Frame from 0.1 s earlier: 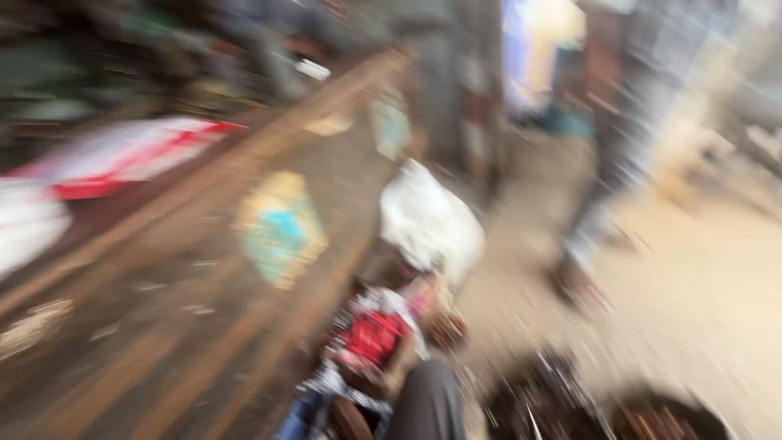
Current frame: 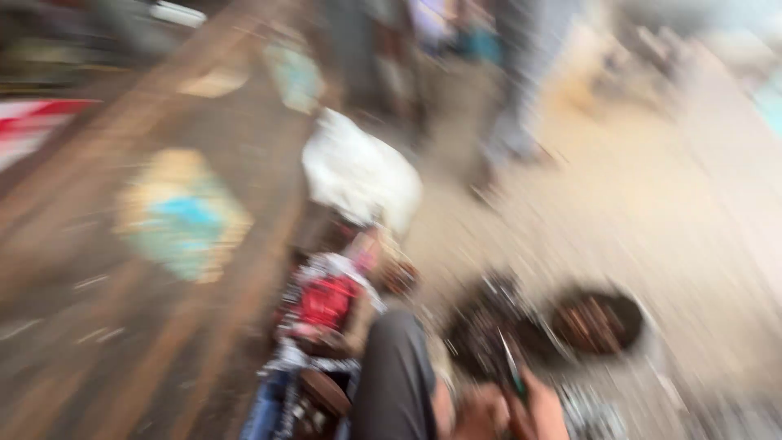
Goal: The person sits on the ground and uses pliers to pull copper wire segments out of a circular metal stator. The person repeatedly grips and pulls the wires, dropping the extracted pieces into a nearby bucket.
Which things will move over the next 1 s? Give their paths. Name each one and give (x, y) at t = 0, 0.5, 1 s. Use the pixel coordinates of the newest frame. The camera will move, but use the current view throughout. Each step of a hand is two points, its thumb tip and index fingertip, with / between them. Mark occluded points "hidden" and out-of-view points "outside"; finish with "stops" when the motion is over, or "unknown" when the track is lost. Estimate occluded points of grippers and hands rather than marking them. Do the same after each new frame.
green-handled pliers: (514, 370) outside outside
gray circular metal stator with white slots: (589, 417) (589, 417) (555, 432)
left hand: (523, 394)/(518, 379) (519, 398)/(513, 387) (545, 407)/(541, 386)
right hand: (512, 383)/(523, 361) (611, 428)/(624, 414) outside

